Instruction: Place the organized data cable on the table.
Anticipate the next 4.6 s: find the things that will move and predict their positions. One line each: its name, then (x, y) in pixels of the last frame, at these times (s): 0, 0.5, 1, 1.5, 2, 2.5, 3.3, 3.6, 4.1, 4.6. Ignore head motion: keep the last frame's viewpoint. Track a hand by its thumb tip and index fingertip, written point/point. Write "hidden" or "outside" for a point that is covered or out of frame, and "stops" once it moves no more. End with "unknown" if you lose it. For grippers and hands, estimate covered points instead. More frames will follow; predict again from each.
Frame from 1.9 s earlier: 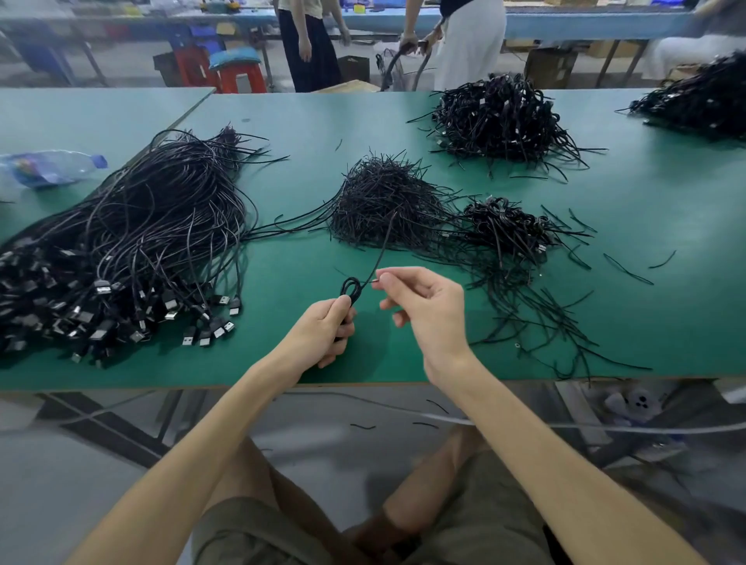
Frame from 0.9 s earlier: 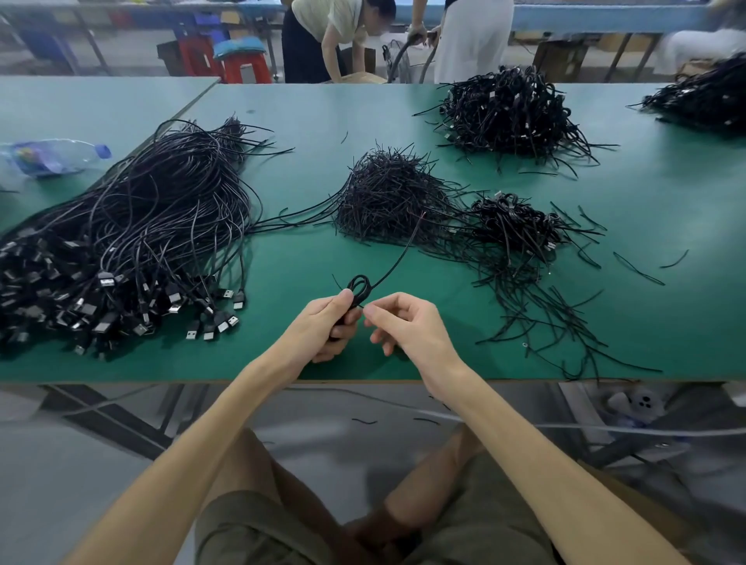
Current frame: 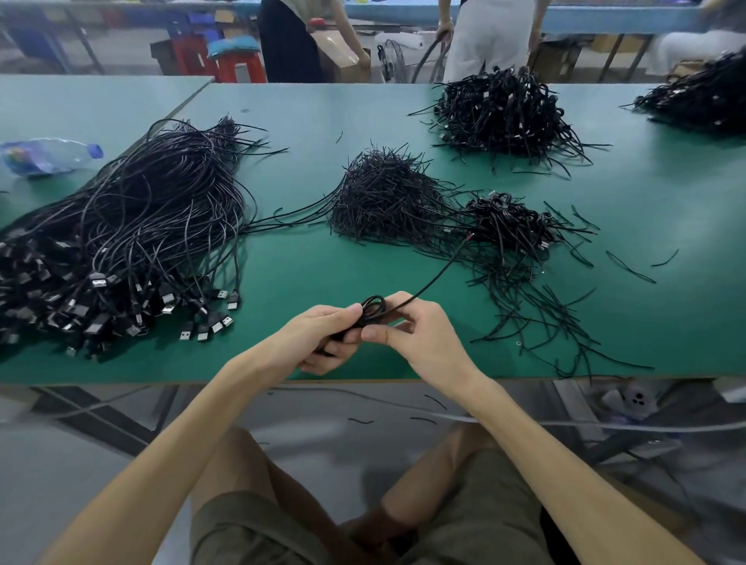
black USB data cable: (365, 313) (369, 312) (369, 313) (373, 310) (364, 318) (372, 310) (374, 308) (372, 296) (373, 318) (390, 286)
black twist tie: (360, 324) (369, 322) (372, 324) (380, 316) (374, 318) hidden hidden hidden (377, 315) hidden
left hand: (365, 304)/(348, 337) (363, 297)/(353, 336) (364, 297)/(355, 338) (368, 301)/(369, 330) (331, 311)/(396, 282) (372, 310)/(354, 309) (378, 316)/(378, 311) (378, 293)/(360, 288) (368, 318)/(390, 286) (383, 282)/(357, 303)
right hand: (361, 330)/(363, 318) (374, 327)/(373, 325) (376, 329)/(371, 325) (387, 325)/(392, 329) (380, 327)/(380, 328) (377, 321)/(384, 323) (378, 330)/(382, 333) (373, 319)/(376, 328) (378, 324)/(385, 330) (378, 311)/(376, 319)

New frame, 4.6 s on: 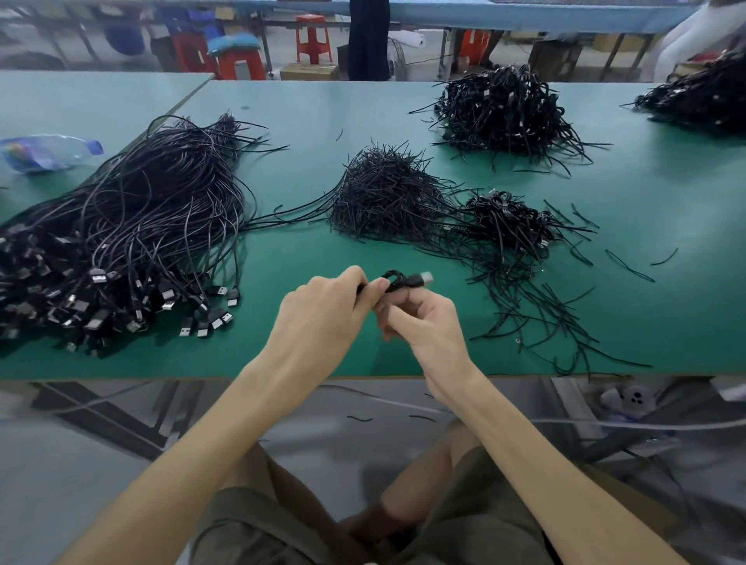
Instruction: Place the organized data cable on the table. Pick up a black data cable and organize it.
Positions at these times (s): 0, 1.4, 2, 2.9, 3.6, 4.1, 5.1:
black USB data cable: (390, 282) (486, 219) hidden hidden hidden hidden hidden
black USB data cable: hidden (248, 256) (321, 260) (336, 293) (348, 307) (360, 312) (352, 320)
left hand: (383, 278)/(357, 299) (258, 282)/(246, 289) (382, 298)/(378, 302) (339, 245)/(365, 310) (344, 272)/(393, 276) (384, 312)/(397, 341) (353, 291)/(383, 315)
right hand: (378, 307)/(376, 315) (470, 232)/(474, 208) (393, 307)/(376, 298) (373, 325)/(383, 339) (360, 306)/(371, 348) (370, 267)/(402, 317) (361, 287)/(373, 318)

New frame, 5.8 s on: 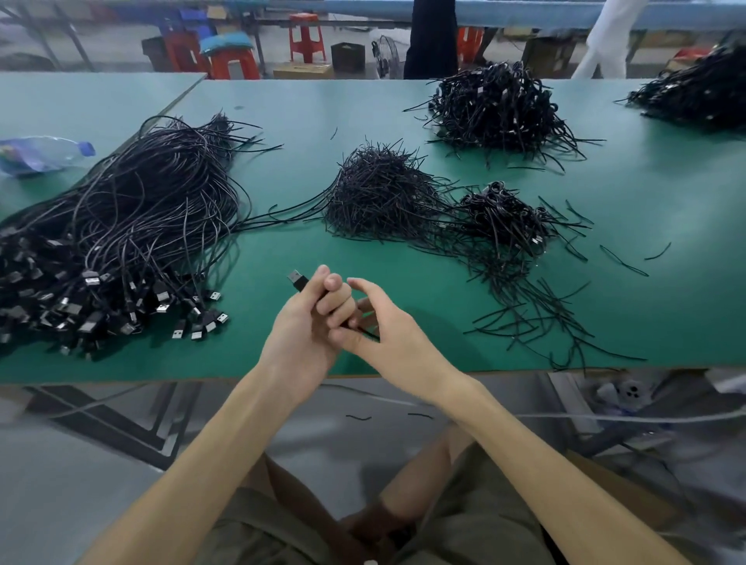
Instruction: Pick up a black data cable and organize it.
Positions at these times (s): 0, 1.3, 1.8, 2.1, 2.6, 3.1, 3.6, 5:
black USB data cable: (347, 320) (366, 323) (359, 326) (364, 339) (379, 309) (345, 282) stops
black twist tie: hidden hidden hidden hidden hidden hidden (500, 292) (401, 277)
left hand: (329, 267)/(331, 291) (367, 320)/(371, 323) (374, 328)/(371, 319) (370, 332)/(354, 353) (370, 314)/(352, 336) (339, 287)/(340, 311) (341, 288)/(342, 314) (342, 288)/(341, 317)
right hand: (333, 335)/(344, 286) (362, 352)/(363, 328) (398, 332)/(373, 327) (390, 339)/(374, 339) (392, 335)/(385, 287) (513, 300)/(518, 299) (503, 289)/(509, 290) (404, 286)/(412, 284)

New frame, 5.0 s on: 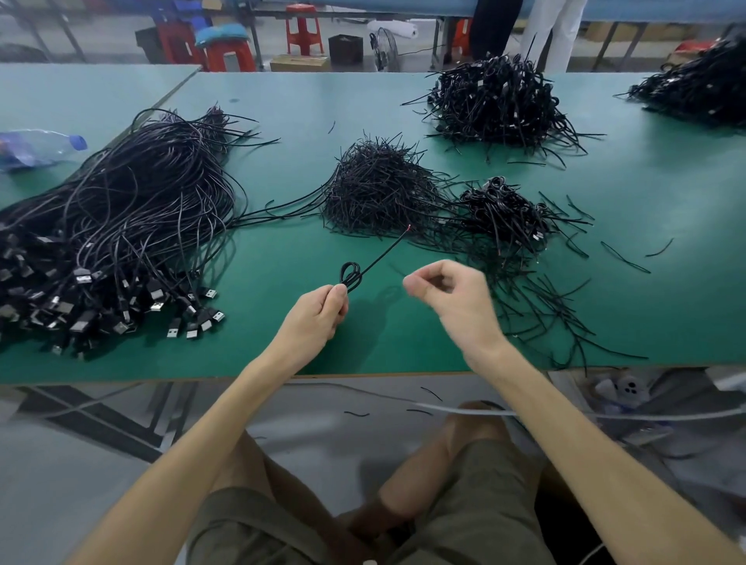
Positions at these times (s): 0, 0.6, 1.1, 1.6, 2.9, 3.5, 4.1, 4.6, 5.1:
black USB data cable: (349, 282) (355, 285) (351, 290) (355, 297) (352, 294) (358, 289) (354, 295) (351, 311) (353, 272)
black twist tie: (400, 275) (344, 290) (346, 303) (350, 306) (349, 302) (356, 299) (354, 306) (359, 306) hidden
left hand: (340, 286)/(339, 315) (343, 283)/(340, 318) (338, 279)/(334, 319) (343, 285)/(347, 323) (341, 282)/(338, 327) (347, 292)/(355, 291) (346, 307)/(350, 269) (328, 315)/(366, 265) (359, 280)/(331, 295)
right hand: (403, 284)/(411, 282) (344, 294)/(369, 295) (343, 313)/(358, 285) (340, 315)/(350, 299) (355, 307)/(352, 310) (358, 302)/(362, 312) (356, 308)/(360, 313) (364, 306)/(366, 308) (358, 302)/(367, 308)

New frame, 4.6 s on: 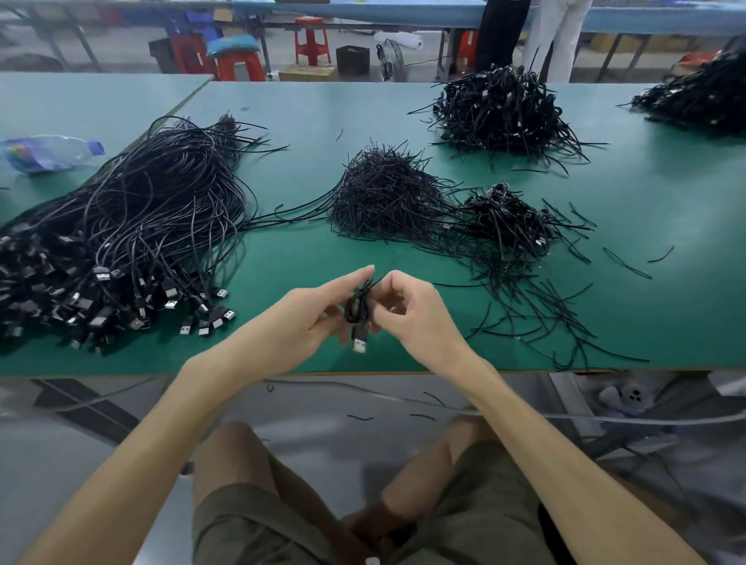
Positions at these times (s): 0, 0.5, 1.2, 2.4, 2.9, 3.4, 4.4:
black USB data cable: (358, 310) (361, 273) (371, 300) (376, 287) (369, 305) (428, 234) hidden
left hand: (335, 314)/(373, 265) (367, 280)/(339, 294) (347, 303)/(399, 272) (370, 295)/(361, 290) (373, 280)/(354, 313) (326, 282)/(340, 279) (218, 275)/(196, 256)
right hand: (371, 306)/(373, 307) (365, 302)/(373, 307) (383, 308)/(389, 312) (382, 305)/(389, 303) (382, 302)/(385, 307) (438, 243)/(434, 239) (448, 270)/(444, 244)

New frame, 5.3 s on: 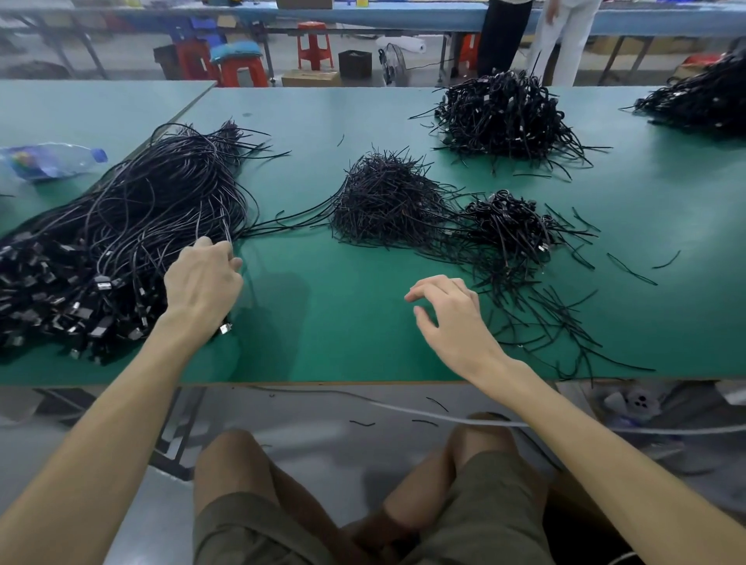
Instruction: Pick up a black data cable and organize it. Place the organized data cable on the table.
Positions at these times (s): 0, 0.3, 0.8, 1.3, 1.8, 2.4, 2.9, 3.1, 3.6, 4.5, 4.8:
black USB data cable: (227, 238) (250, 240) (338, 282) (396, 308) (370, 322) (377, 314) (338, 313) (361, 325) (336, 292) (343, 303) (340, 302)
left hand: (232, 256)/(224, 269) (287, 267)/(276, 284) (399, 317)/(384, 331) (380, 308)/(397, 298) (366, 275)/(377, 297) (384, 337)/(386, 334) (301, 242)/(314, 267) (370, 330)/(365, 367) (304, 245)/(311, 254) (321, 268)/(339, 282) (327, 271)/(346, 282)
right hand: (419, 307)/(407, 300) (411, 314)/(398, 299) (399, 329)/(375, 297) (400, 322)/(418, 355) (375, 346)/(393, 363) (393, 303)/(411, 343) (366, 329)/(390, 368) (378, 308)/(420, 337) (370, 311)/(397, 348) (346, 311)/(365, 346) (349, 309)/(377, 315)

